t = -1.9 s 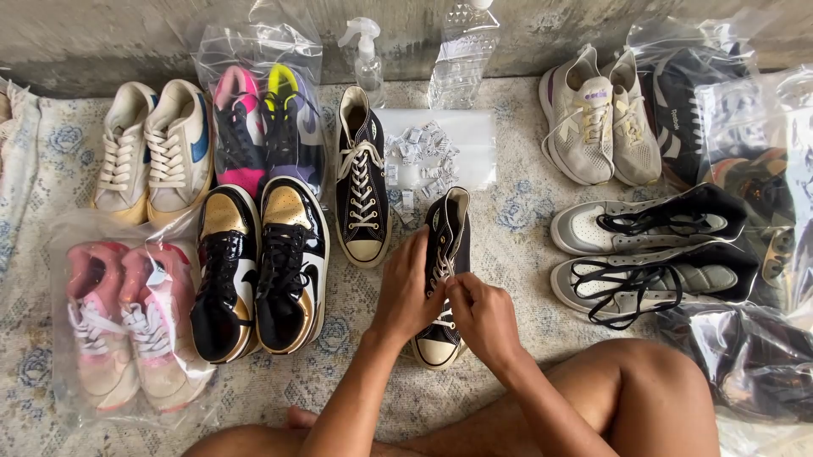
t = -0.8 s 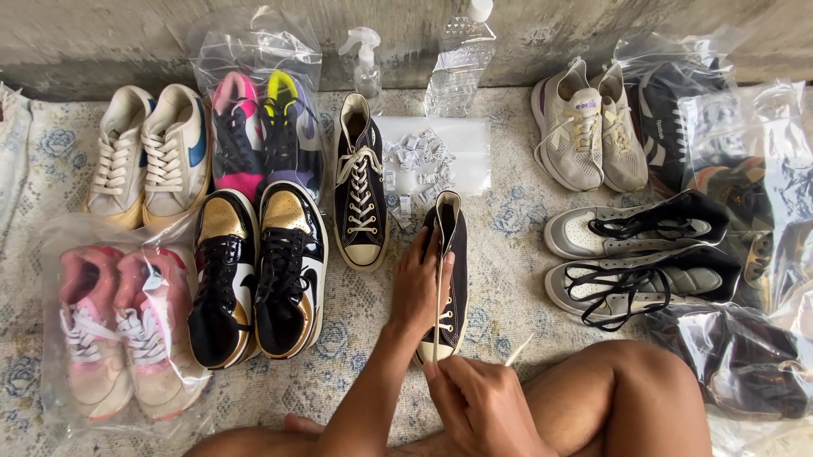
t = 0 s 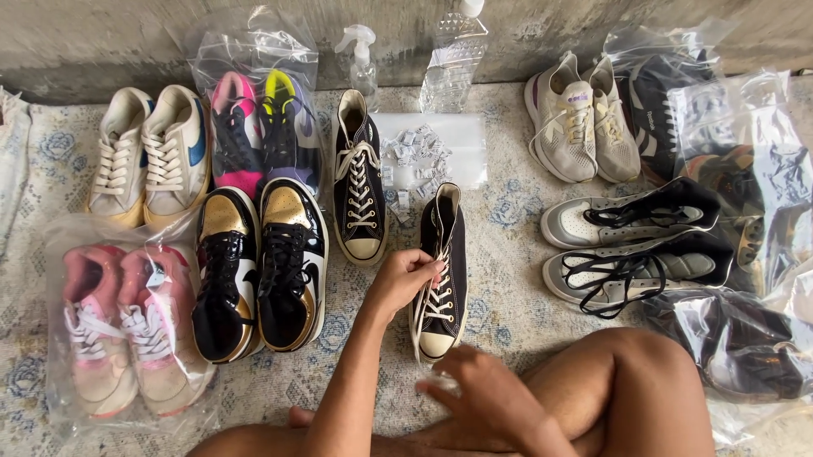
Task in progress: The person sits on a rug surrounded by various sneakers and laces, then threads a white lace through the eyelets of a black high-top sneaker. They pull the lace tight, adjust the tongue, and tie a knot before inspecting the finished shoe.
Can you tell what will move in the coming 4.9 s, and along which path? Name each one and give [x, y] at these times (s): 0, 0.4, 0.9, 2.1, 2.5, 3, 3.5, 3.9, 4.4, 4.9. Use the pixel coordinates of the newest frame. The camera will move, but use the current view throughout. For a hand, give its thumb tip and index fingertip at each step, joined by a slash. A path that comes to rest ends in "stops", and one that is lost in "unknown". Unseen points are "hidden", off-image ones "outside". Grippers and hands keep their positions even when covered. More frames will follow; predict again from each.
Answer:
white shoelace: [432, 286] [438, 272] [437, 271] [442, 262] [438, 266] [437, 273] [434, 275] [444, 267] [446, 275] [438, 266]
left hand: [442, 269]/[439, 273] [432, 275]/[437, 279] [413, 265]/[418, 270] [370, 249]/[366, 259] [404, 275]/[405, 276] [413, 305]/[406, 312] [426, 264]/[433, 234] [444, 254]/[447, 227] [436, 286]/[439, 288] [393, 267]/[386, 273]
right hand: [423, 385]/[429, 377] [430, 289]/[437, 289] [445, 289]/[444, 293] [588, 293]/[580, 324] [499, 300]/[488, 314] [453, 291]/[455, 303] [449, 272]/[447, 274] [465, 272]/[462, 281] [488, 283]/[488, 289] [502, 271]/[503, 274]

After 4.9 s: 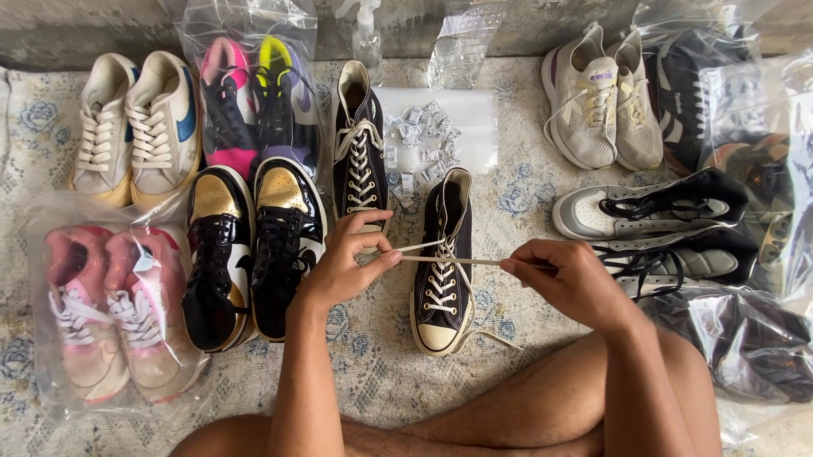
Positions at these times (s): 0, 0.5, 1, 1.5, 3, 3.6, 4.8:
white shoelace: [443, 260] [446, 259] [453, 257] [453, 257] [462, 254] [454, 250] [457, 249]
left hand: [396, 260]/[388, 266] [457, 270]/[466, 245] [448, 268]/[448, 281] [431, 271]/[435, 278] [462, 232]/[457, 213] [447, 230]/[452, 234] [455, 237]/[458, 235]
right hand: [513, 268]/[513, 271] [485, 279]/[483, 282] [487, 266]/[482, 274] [482, 255]/[478, 263] [480, 244]/[479, 242] [466, 235]/[470, 228] [460, 236]/[467, 226]

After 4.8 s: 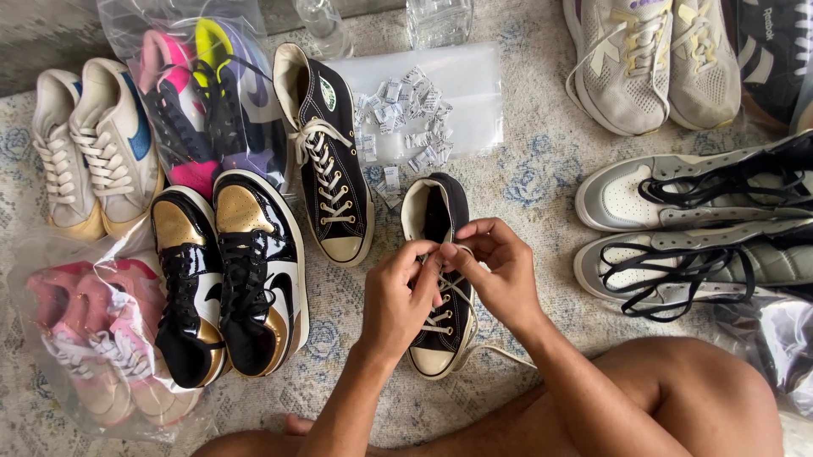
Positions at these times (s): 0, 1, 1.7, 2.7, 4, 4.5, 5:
white shoelace: [443, 267] [431, 261] [439, 262] [435, 261] [438, 258] [428, 251] [426, 257]
left hand: [437, 256]/[443, 250] [355, 241]/[354, 234] [366, 243]/[359, 235] [422, 250]/[431, 247] [426, 237]/[432, 236] [352, 220]/[359, 221] [360, 229]/[343, 205]
right hand: [448, 249]/[458, 234] [564, 325]/[545, 306] [470, 272]/[490, 236] [454, 245]/[464, 259] [443, 246]/[456, 251] [437, 260]/[450, 259] [458, 243]/[455, 241]

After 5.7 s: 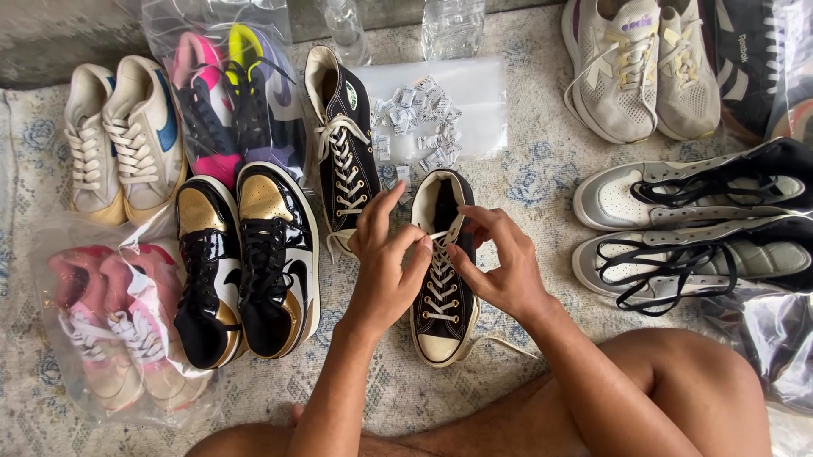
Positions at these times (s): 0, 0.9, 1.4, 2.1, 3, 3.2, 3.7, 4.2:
white shoelace: [440, 254] [441, 250] [442, 258] [454, 261] [452, 274] stops
left hand: [429, 239]/[427, 249] [377, 243]/[380, 267] [428, 257]/[419, 263] [445, 277]/[441, 284] [409, 231]/[420, 238] [405, 232]/[414, 236] [444, 240]/[434, 235] [460, 252]/[454, 227]
right hand: [453, 245]/[462, 209] [459, 246]/[467, 208] [447, 259]/[450, 251] [463, 256]/[462, 274] [471, 237]/[465, 252] [471, 237]/[464, 251] [472, 230]/[473, 247] [471, 230]/[476, 250]

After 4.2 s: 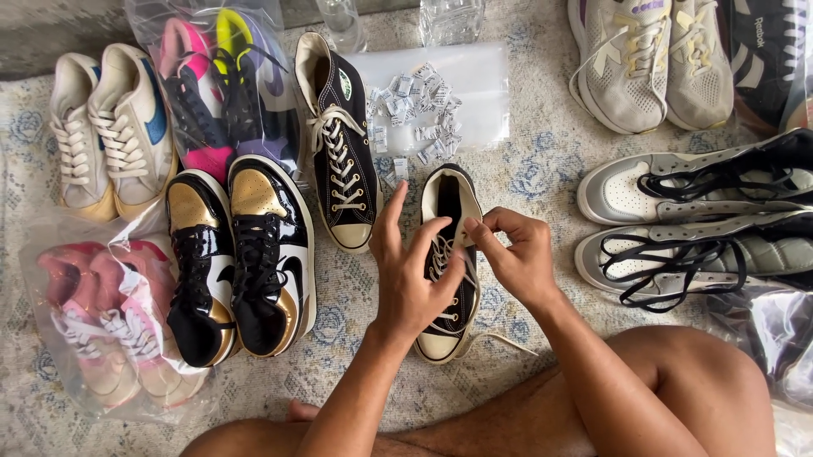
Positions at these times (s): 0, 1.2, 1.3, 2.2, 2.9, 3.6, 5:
black high-top sneaker: [450, 264] [441, 275] [442, 279] [456, 212] [457, 272] [448, 243] [459, 240]
left hand: [457, 248]/[452, 222] [428, 264]/[428, 272] [425, 278]/[427, 290] [423, 289]/[434, 284] [394, 279]/[412, 276] [396, 212]/[386, 217] [388, 221]/[388, 228]
right hand: [470, 225]/[475, 245] [461, 288]/[450, 257] [468, 282]/[459, 278] [478, 268]/[486, 268] [495, 237]/[460, 193] [480, 209]/[464, 167] [495, 230]/[474, 166]

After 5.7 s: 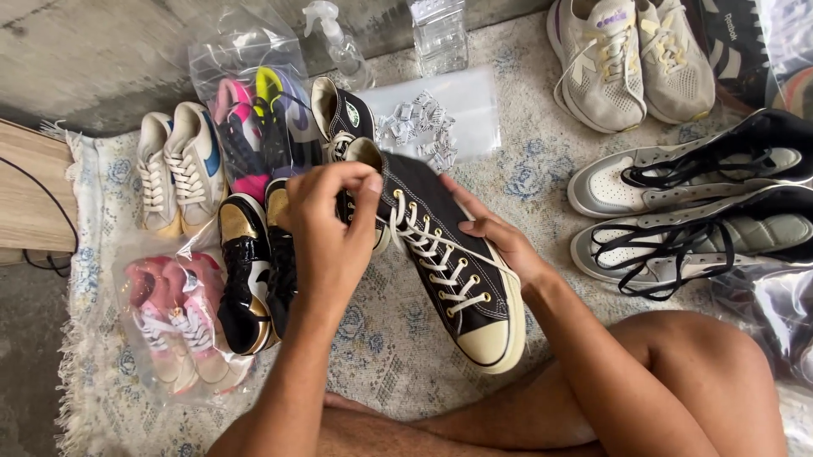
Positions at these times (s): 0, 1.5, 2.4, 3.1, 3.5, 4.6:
black high-top sneaker: [443, 254] [448, 248] [451, 247] [450, 244] [450, 241] [457, 237]
white shoelace: [432, 248] [431, 241] [437, 246] [433, 247] [435, 237] [437, 216]
left hand: [373, 179]/[372, 175] [425, 249]/[417, 235] [430, 261]/[431, 256] [441, 275]/[435, 283] [428, 250]/[395, 232] [362, 238]/[369, 259]
right hand: [470, 229]/[450, 180] [454, 225]/[472, 177] [459, 222]/[470, 180] [458, 222]/[472, 175] [457, 220]/[473, 172] [472, 208]/[479, 175]

